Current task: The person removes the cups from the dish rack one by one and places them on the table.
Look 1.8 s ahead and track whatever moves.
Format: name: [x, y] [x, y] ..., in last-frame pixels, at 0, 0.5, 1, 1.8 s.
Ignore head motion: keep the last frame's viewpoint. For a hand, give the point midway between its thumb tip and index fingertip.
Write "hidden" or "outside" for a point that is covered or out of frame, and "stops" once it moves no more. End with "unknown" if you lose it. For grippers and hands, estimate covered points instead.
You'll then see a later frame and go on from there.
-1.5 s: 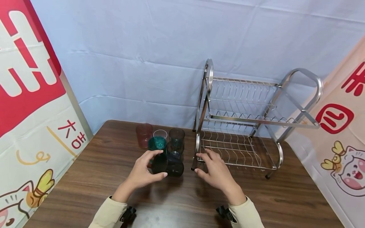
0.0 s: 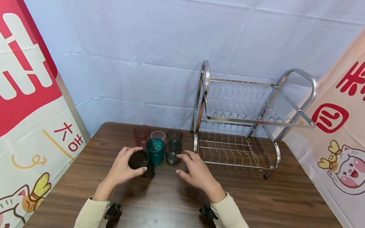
dark brown translucent cup: [139, 161] [136, 154] [135, 148] [137, 148]
left hand: [149, 158] [144, 150] [142, 144] [141, 144]
right hand: [181, 163] [176, 160] [174, 158] [172, 159]

